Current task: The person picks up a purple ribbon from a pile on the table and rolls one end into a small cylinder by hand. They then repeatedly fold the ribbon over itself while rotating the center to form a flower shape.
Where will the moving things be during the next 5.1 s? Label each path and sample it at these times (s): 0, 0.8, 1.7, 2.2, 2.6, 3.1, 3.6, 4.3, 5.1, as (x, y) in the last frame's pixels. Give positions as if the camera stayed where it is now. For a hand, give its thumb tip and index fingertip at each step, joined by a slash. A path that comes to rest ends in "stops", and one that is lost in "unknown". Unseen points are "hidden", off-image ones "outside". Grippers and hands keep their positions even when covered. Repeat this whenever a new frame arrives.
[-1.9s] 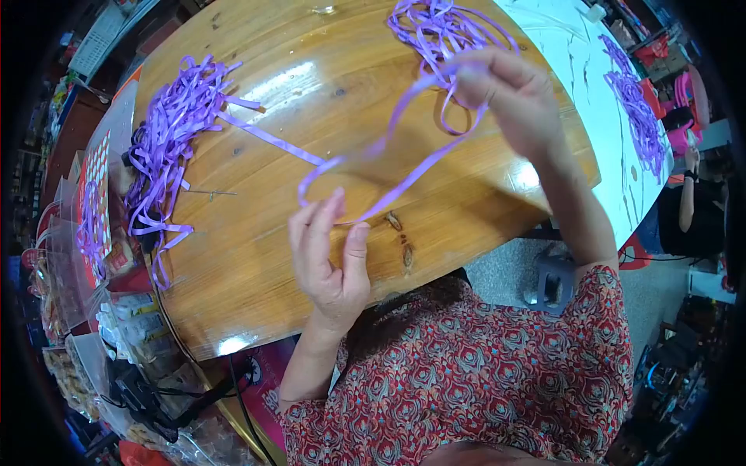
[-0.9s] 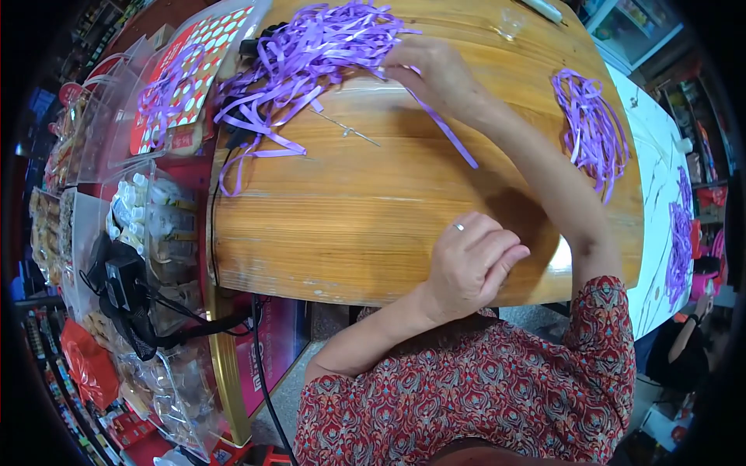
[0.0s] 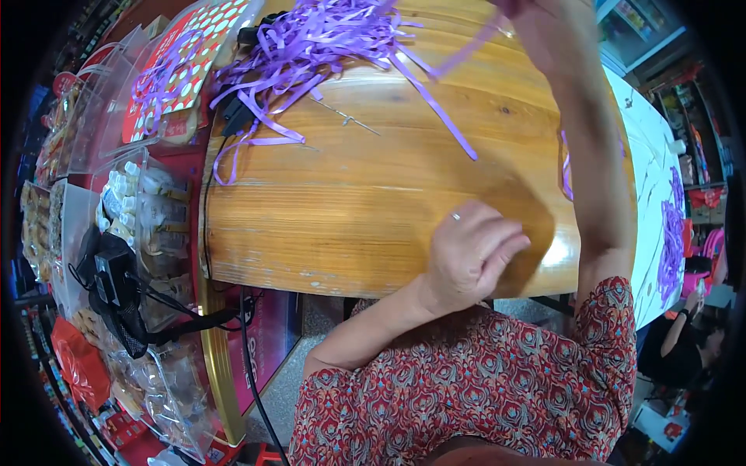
purple satin ribbon: (464, 51) (504, 189) (536, 210) (539, 204) (530, 203) (538, 200) (543, 204) (547, 181) (537, 195)
left hand: (520, 240)/(516, 230) (379, 140)/(406, 130) (520, 203)/(520, 200) (527, 205)/(526, 198) (516, 198)/(517, 193) (528, 198)/(526, 196) (539, 201)/(539, 189) (534, 190)/(534, 180) (532, 199)/(533, 192)
right hand: outside (598, 217)/(591, 208) (558, 233)/(562, 218) (557, 227)/(558, 214) (548, 231)/(551, 223) (553, 210)/(553, 201) (553, 222)/(547, 205) (554, 202)/(548, 175) (540, 211)/(539, 191)

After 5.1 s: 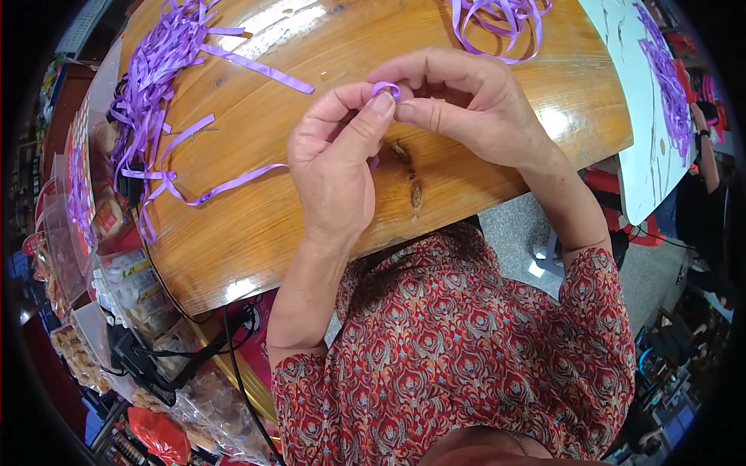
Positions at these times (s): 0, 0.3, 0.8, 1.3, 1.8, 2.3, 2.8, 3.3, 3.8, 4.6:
purple satin ribbon: (386, 91) (384, 103) (394, 102) (381, 86) (383, 87) (382, 91) (385, 95) (403, 93) (395, 91) (397, 100)
left hand: (377, 101)/(380, 90) (381, 100)/(386, 93) (400, 109)/(395, 102) (390, 93)/(386, 88) (374, 101)/(371, 84) (369, 100)/(367, 84) (380, 103)/(381, 90) (392, 105)/(390, 89) (381, 101)/(381, 89) (378, 106)/(376, 99)
right hand: (405, 108)/(386, 83) (415, 112)/(385, 81) (445, 96)/(418, 72) (415, 82)/(410, 67) (405, 87)/(386, 75) (414, 86)/(393, 69) (429, 98)/(416, 72) (436, 98)/(436, 91) (435, 99)/(432, 89) (450, 101)/(430, 77)

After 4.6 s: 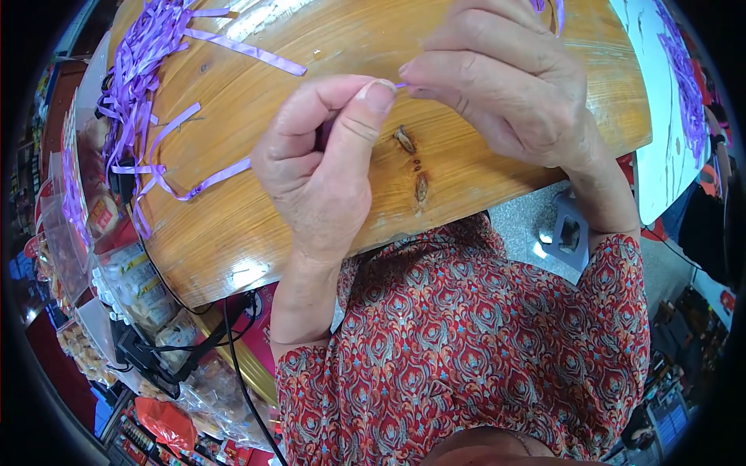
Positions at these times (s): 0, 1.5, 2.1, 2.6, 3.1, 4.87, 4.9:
purple satin ribbon: (399, 86) (242, 117) (321, 80) (280, 80) (238, 136) (354, 59) (355, 60)
left hand: (376, 93)/(374, 83) (91, 219)/(87, 194) (311, 103)/(310, 88) (267, 100)/(240, 69) (363, 70)/(363, 73) (351, 75)/(346, 55) (349, 76)/(346, 54)
right hand: (463, 90)/(440, 60) (522, 33)/(508, 22) (391, 59)/(350, 27) (412, 38)/(385, 25) (425, 41)/(398, 1) (386, 72)/(354, 37) (386, 75)/(354, 40)

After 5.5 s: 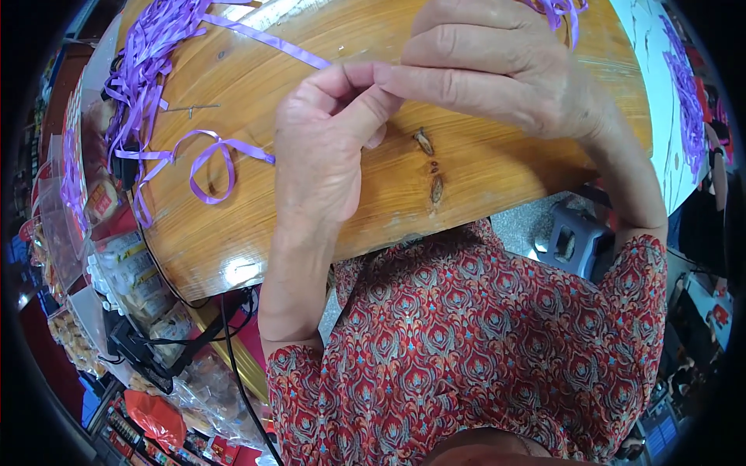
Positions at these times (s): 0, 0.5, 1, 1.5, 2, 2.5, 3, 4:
purple satin ribbon: (254, 151) (391, 67) (378, 71) (384, 70) (377, 67) (361, 60) (372, 72) (396, 72)
left hand: (391, 82)/(393, 70) (387, 73)/(380, 70) (386, 77)/(381, 70) (370, 86)/(371, 68) (374, 90)/(366, 69) (356, 80)/(351, 62) (365, 93)/(359, 70) (394, 92)/(383, 65)
right hand: (434, 64)/(394, 38) (424, 58)/(420, 39) (429, 76)/(424, 56) (404, 58)/(400, 71) (400, 66)/(393, 66) (412, 74)/(400, 57) (409, 81)/(396, 62) (412, 69)/(410, 58)

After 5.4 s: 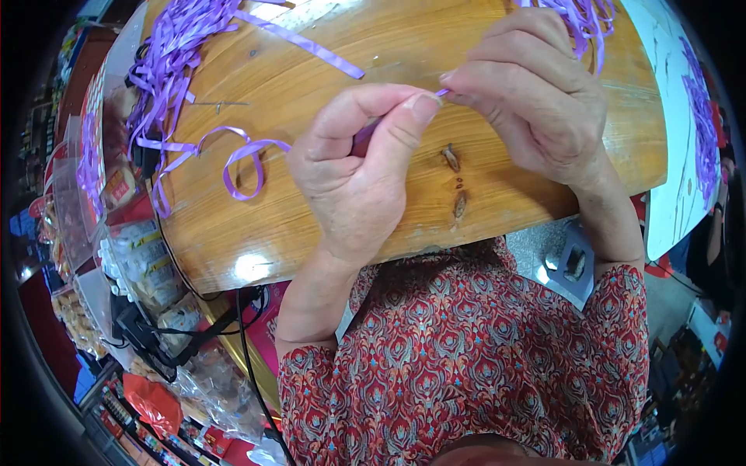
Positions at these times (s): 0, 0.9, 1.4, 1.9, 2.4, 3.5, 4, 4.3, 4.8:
purple satin ribbon: (368, 133) (334, 110) (373, 141) (352, 168) (474, 87) (461, 71) (405, 97) (412, 123) (360, 155)
left hand: (423, 101)/(420, 96) (330, 141)/(319, 124) (352, 152)/(352, 142) (382, 165)/(373, 154) (255, 186)/(246, 185) (155, 210)/(164, 204) (143, 179)/(165, 159) (216, 158)/(231, 131) (345, 183)/(358, 158)
right hand: (491, 100)/(470, 64) outside (412, 152)/(371, 89) (434, 168)/(407, 138) (652, 82)/(655, 71) (690, 105)/(686, 87) (695, 93)/(688, 65) (641, 44)/(635, 10) (414, 191)/(366, 121)

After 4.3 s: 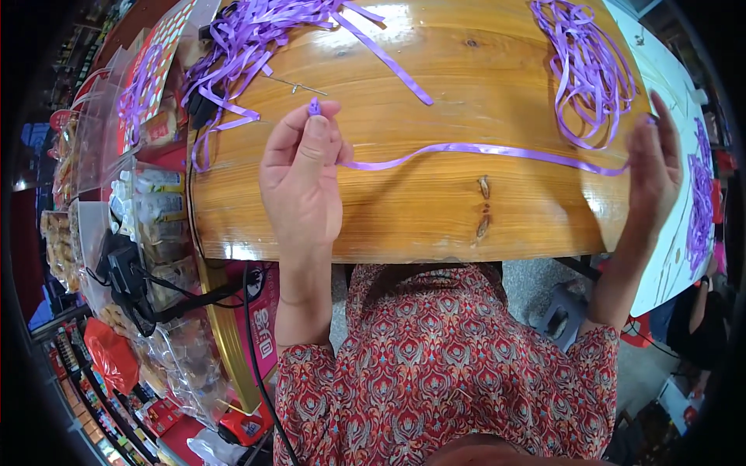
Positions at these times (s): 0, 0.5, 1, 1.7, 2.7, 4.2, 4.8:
purple satin ribbon: (472, 148) (440, 156) (459, 171) (461, 182) (451, 168) (453, 164) (447, 165)
left hand: (310, 120)/(327, 105) (422, 173)/(434, 159) (450, 186)/(451, 173) (457, 191)/(461, 187) (438, 178)/(437, 159) (451, 179)/(445, 159) (446, 181)/(437, 159)
right hand: (651, 124)/(653, 96) (471, 193)/(458, 131) (472, 188)/(466, 159) (482, 177)/(482, 166) (501, 161)/(482, 150) (472, 170)/(458, 143) (470, 171)/(460, 151)

